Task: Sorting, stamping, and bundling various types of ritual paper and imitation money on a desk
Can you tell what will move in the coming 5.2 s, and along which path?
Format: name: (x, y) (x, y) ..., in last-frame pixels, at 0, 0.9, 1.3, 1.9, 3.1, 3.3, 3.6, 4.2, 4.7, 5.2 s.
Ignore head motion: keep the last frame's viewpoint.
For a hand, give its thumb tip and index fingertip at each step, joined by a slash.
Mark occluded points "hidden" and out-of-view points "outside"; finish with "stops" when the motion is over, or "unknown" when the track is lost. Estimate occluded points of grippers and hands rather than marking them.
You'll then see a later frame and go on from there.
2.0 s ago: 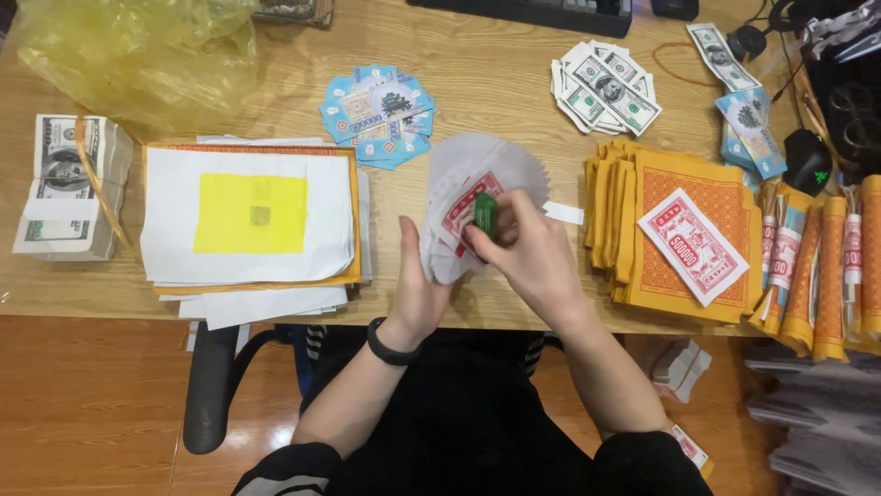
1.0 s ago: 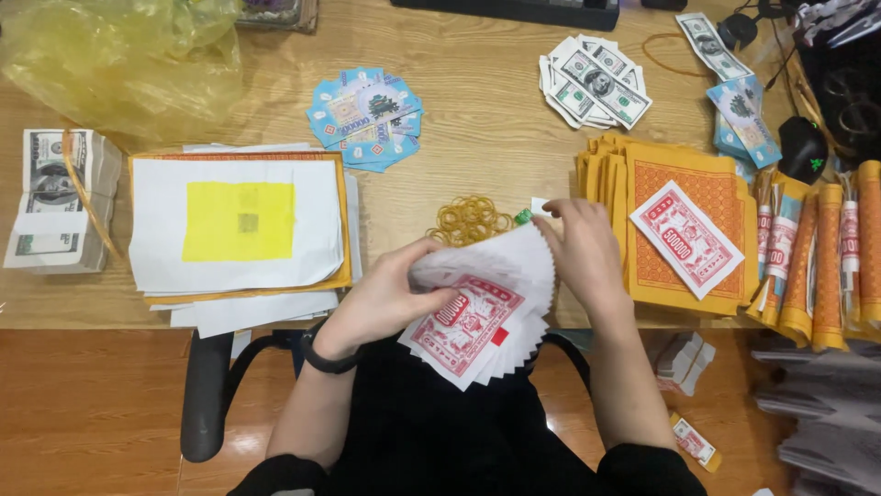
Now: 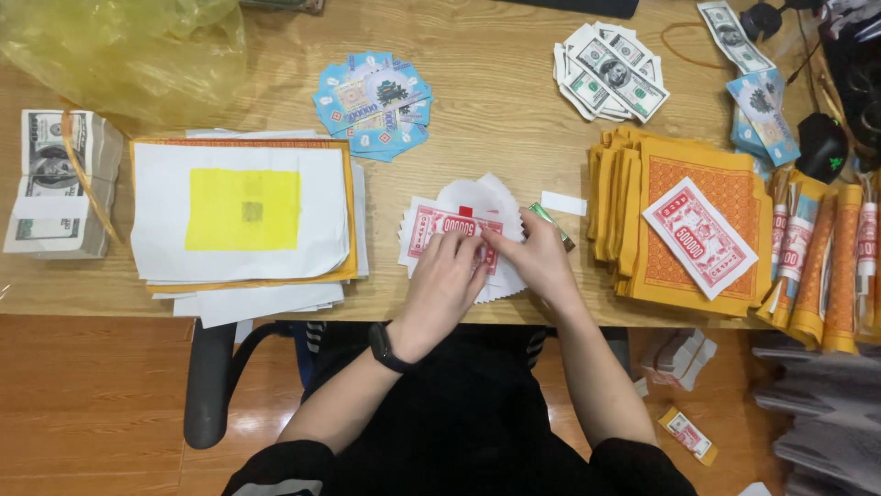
left hand: (483, 269)/(482, 245) (511, 279)/(480, 244) (510, 294)/(488, 247) (477, 278)/(481, 255) (466, 238)/(465, 189) (467, 241)/(475, 198) (465, 250)/(475, 211) (465, 252)/(476, 216) (466, 255)/(477, 223) (457, 219)/(447, 192)
right hand: (480, 234)/(496, 221) (516, 220)/(515, 207) (530, 218)/(527, 208) (492, 202)/(496, 180) (500, 245)/(498, 237) (491, 188)/(487, 185) (460, 151)/(449, 154) (436, 182)/(428, 176) (441, 199)/(434, 184) (483, 196)/(455, 152)

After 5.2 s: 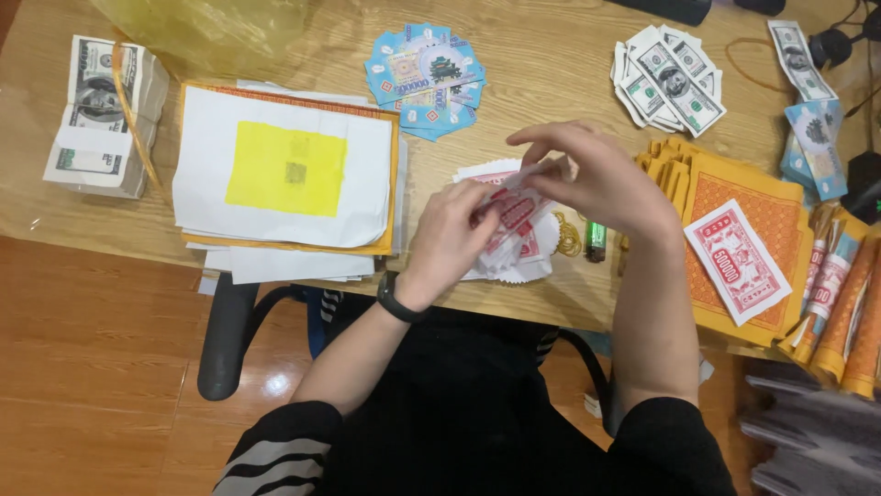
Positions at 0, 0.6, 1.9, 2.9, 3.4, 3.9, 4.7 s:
main stack of red-and-white ritual notes: (507, 237) (507, 237) (494, 213) (491, 218) (492, 217) (510, 228) (510, 228)
red-and-white ritual notes with red band: (509, 207) (559, 121) (552, 86) stops
small batch of red-and-white ritual notes: hidden hidden hidden hidden hidden (503, 192) (522, 173)
left hand: (503, 210)/(498, 181) (529, 123)/(536, 101) (523, 254)/(523, 245) (524, 257)/(523, 246) (519, 263)/(523, 245) (500, 188)/(482, 158) (485, 189)/(482, 169)
right hand: (534, 190)/(514, 141) (579, 131)/(578, 113) (519, 162)/(484, 145) (484, 169)/(459, 170) (496, 192)/(482, 163) (521, 190)/(500, 144) (537, 182)/(543, 156)

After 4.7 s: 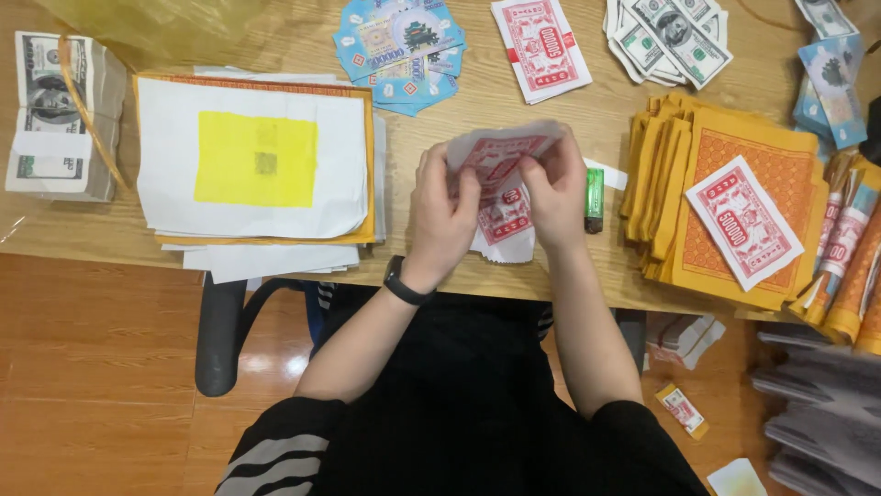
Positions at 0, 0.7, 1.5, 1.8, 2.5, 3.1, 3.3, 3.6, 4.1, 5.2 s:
main stack of red-and-white ritual notes: (502, 218) (502, 218) (502, 218) (480, 191) (477, 193) (463, 206) (465, 202) (515, 181) (569, 179) (578, 185)
small batch of red-and-white ritual notes: (502, 152) (483, 165) (542, 45) (535, 55) stops
left hand: (467, 170)/(462, 149) (457, 177)/(456, 158) (482, 196)/(470, 155) (498, 219)/(502, 194) (495, 241)/(501, 219) (488, 262)/(496, 236) (486, 261)/(497, 230) (497, 246)/(497, 215) (477, 159)/(484, 141) (495, 164)/(482, 128)
right hand: (523, 158)/(527, 129) (510, 174)/(524, 136) (572, 12)/(573, 16) outside (495, 188)/(516, 163) (501, 251)/(495, 212) (502, 236)/(504, 198) (524, 207)/(539, 203) (561, 204)/(563, 187) (562, 213)/(562, 188)

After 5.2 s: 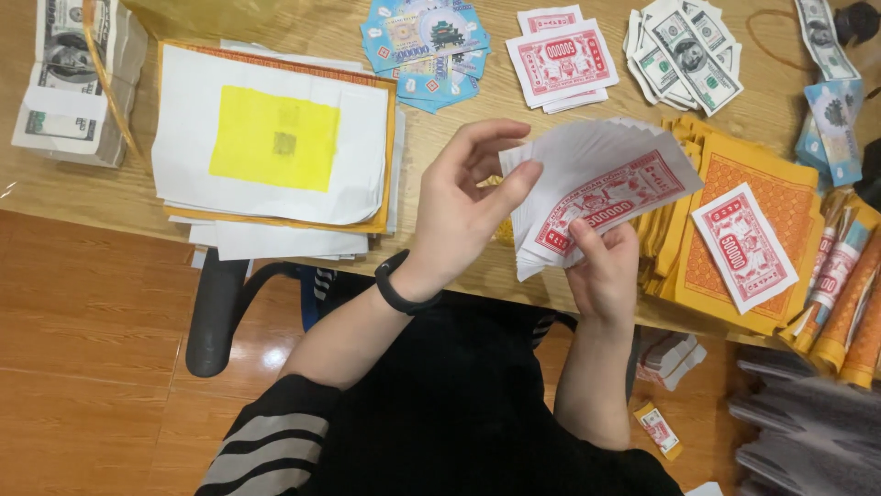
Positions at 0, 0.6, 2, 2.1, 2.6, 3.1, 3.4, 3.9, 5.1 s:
main stack of red-and-white ritual notes: (603, 190) (573, 164) (530, 226) (530, 226) (530, 226) (530, 226) (530, 226) (526, 209) (524, 210)
small batch of red-and-white ritual notes: hidden (627, 188) (568, 153) (566, 155) (570, 99) (572, 42) (564, 57) stops
left hand: (528, 160)/(518, 124) (557, 219)/(557, 185) (526, 168)/(538, 118) (527, 166)/(534, 120) (509, 107)/(489, 70) (508, 152)/(498, 107) (512, 201)/(523, 182) (514, 256)/(521, 245) (514, 258)/(520, 250)
right hand: (579, 218)/(580, 194) (577, 212)/(594, 187) (572, 177)/(585, 142) (572, 181)/(585, 147) (586, 138)/(579, 135) (586, 70)/(583, 74) (608, 92)/(598, 105) (575, 193)/(552, 166) (549, 180)/(542, 162)

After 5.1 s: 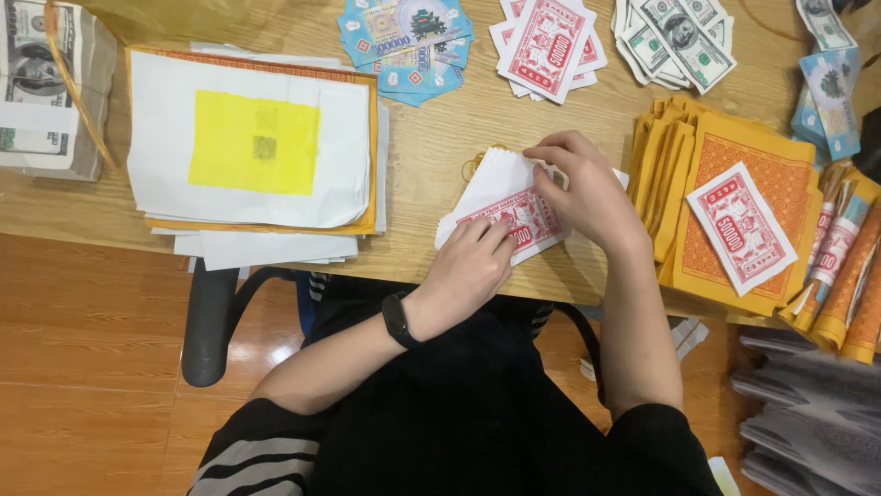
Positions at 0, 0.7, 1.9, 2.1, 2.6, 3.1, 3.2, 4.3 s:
main stack of red-and-white ritual notes: (509, 209) (505, 209) (505, 224) (505, 224) (505, 224) (491, 198) stops
small batch of red-and-white ritual notes: hidden (508, 201) (526, 198) (509, 142) (558, 23) (544, 42) stops
left hand: (505, 254)/(511, 245) (509, 252)/(517, 239) (492, 189)/(496, 171) (480, 158)/(471, 136) (514, 226)/(524, 215) (517, 245)/(506, 248) stops
right hand: (537, 173)/(529, 155) (543, 205)/(540, 163) (537, 210)/(566, 180) (545, 174)/(556, 162) (595, 34)/(588, 43) (540, 123)/(528, 112) (537, 154)/(517, 143) (519, 172)/(500, 150)

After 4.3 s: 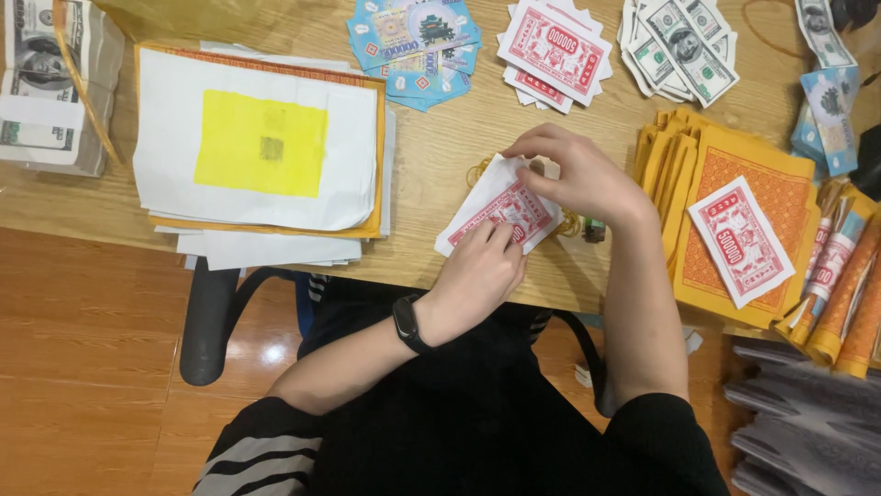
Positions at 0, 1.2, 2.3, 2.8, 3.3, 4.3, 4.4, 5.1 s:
main stack of red-and-white ritual notes: (501, 211) (505, 241) (505, 241) (505, 241) (505, 241) (516, 221) (517, 206) (520, 201)
small batch of red-and-white ritual notes: hidden (541, 243) (543, 212) (509, 190) (563, 73) (554, 54) stops
left hand: (522, 257)/(510, 256) (526, 207)/(529, 203) (508, 205)/(518, 187) (477, 197)/(479, 179) (500, 203)/(498, 167) (507, 239)/(516, 209) (519, 247)/(527, 229) (530, 250)/(535, 241)
right hand: (526, 180)/(507, 158) (558, 221)/(559, 132) (561, 191)/(605, 126) (521, 207)/(533, 176) (602, 119)/(598, 125) (528, 190)/(532, 179) (529, 185)/(535, 172) (741, 249)/(782, 210)

